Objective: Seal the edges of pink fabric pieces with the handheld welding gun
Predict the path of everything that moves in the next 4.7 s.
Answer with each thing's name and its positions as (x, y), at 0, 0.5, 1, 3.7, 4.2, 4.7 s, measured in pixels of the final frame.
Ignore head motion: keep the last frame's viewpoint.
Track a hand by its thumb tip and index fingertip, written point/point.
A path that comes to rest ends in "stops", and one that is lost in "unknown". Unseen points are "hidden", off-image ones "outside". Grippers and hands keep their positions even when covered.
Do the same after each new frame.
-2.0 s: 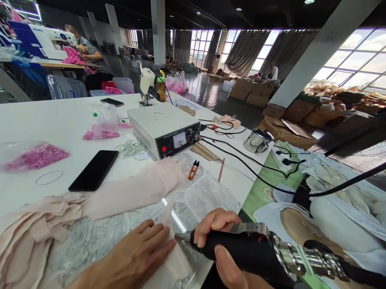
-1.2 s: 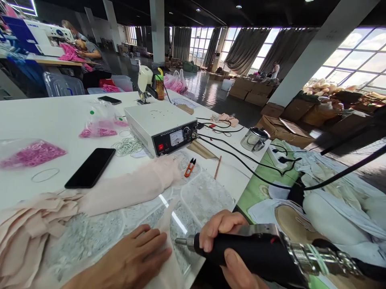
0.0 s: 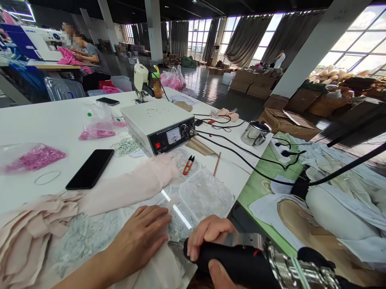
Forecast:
black handheld welding gun: (238, 263) (240, 271) (236, 271) (224, 254) (223, 247) (222, 240)
pale pink fabric piece: (156, 269) (155, 268) (146, 271) (150, 273) (153, 273) (153, 270)
left hand: (160, 229)/(171, 221) (161, 234)/(176, 212) (162, 237)/(177, 205) (164, 240)/(168, 225) (164, 242)/(167, 229) (164, 243)/(170, 225)
right hand: (212, 261)/(208, 240) (212, 276)/(205, 249) (199, 275)/(205, 248) (212, 259)/(205, 243) unknown

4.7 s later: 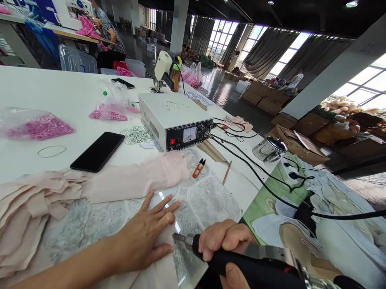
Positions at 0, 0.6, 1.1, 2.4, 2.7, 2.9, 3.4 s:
black handheld welding gun: (256, 268) (260, 254) (263, 255) (257, 246) (256, 244) (253, 241) (255, 229)
pale pink fabric piece: (152, 273) (157, 266) (157, 269) (159, 265) (160, 264) (161, 262) (162, 261)
right hand: (230, 262)/(227, 247) (232, 249)/(226, 231) (236, 248)/(230, 230) unknown

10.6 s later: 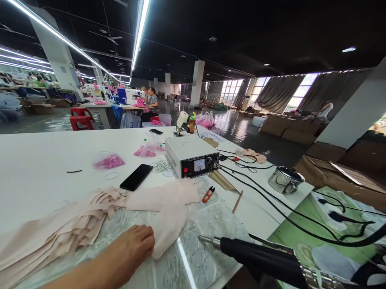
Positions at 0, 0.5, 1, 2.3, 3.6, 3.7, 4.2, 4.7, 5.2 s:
black handheld welding gun: (268, 262) (268, 262) (268, 262) (268, 262) (268, 262) (269, 257) (230, 237) (213, 227) (213, 226)
pale pink fabric piece: (166, 225) (143, 279) (137, 274) (139, 251) (124, 257) (122, 257) (120, 260) stops
left hand: (149, 244)/(148, 256) outside/(153, 287) outside/(146, 267) (158, 285)/(177, 275) (156, 288)/(177, 273) (156, 288)/(177, 272) (157, 288)/(177, 270) outside/(178, 271) outside/(177, 269)

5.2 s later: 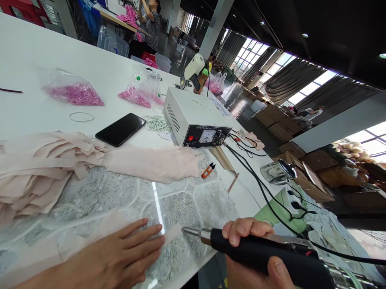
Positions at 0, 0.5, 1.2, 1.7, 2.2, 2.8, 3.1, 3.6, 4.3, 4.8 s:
black handheld welding gun: (271, 256) (269, 255) (260, 249) (253, 258) (247, 257) (255, 273) (262, 282) outside (322, 288) (322, 277)
pale pink fabric piece: (93, 235) (91, 237) (91, 237) (83, 241) (84, 240) (84, 242) (82, 244) (99, 232) (129, 264) (125, 262)
left hand: (142, 266)/(169, 251) (142, 266)/(169, 250) (138, 265)/(166, 251) (142, 267)/(166, 253) (142, 266)/(165, 253) (141, 263)/(162, 255) (143, 265)/(164, 259) (139, 255)/(165, 248) (148, 242)/(170, 239) (154, 243)/(174, 240)
right hand: (278, 259)/(255, 237) (270, 255)/(250, 239) (260, 246)/(243, 230) (258, 257)/(238, 240) (250, 253)/(233, 241) (258, 271)/(238, 253) (264, 273)/(243, 254) (256, 260)/(250, 243) (262, 253)/(257, 234) (260, 240)/(256, 226)

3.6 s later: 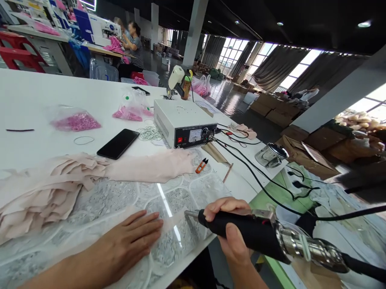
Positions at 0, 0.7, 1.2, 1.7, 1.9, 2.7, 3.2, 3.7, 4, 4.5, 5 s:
black handheld welding gun: (250, 233) (253, 224) (254, 217) (248, 209) (248, 208) (249, 206) (248, 215) (241, 214) (239, 214) (235, 220) (233, 226)
pale pink fabric piece: (109, 228) (136, 250) (132, 249) (134, 241) (132, 241) (121, 242) (118, 244) (119, 245) (119, 245) (117, 246) (116, 248)
left hand: (145, 244)/(166, 235) (151, 232)/(169, 228) (156, 233)/(174, 228) (152, 236)/(159, 230) (151, 236)/(154, 230) (147, 249)/(156, 232) (146, 248)/(156, 232) (146, 247)/(156, 233) (146, 248)/(155, 233) (146, 249)/(160, 236) (147, 248)/(158, 235)
right hand: (227, 221)/(223, 210) (231, 214)/(229, 203) (230, 206)/(228, 197) (226, 201)/(224, 192) (227, 200)/(223, 191) (230, 197)/(227, 191) (235, 210)/(227, 200) (228, 210)/(221, 199) (225, 208)/(219, 202) (222, 217)/(215, 207) (220, 223)/(213, 212)

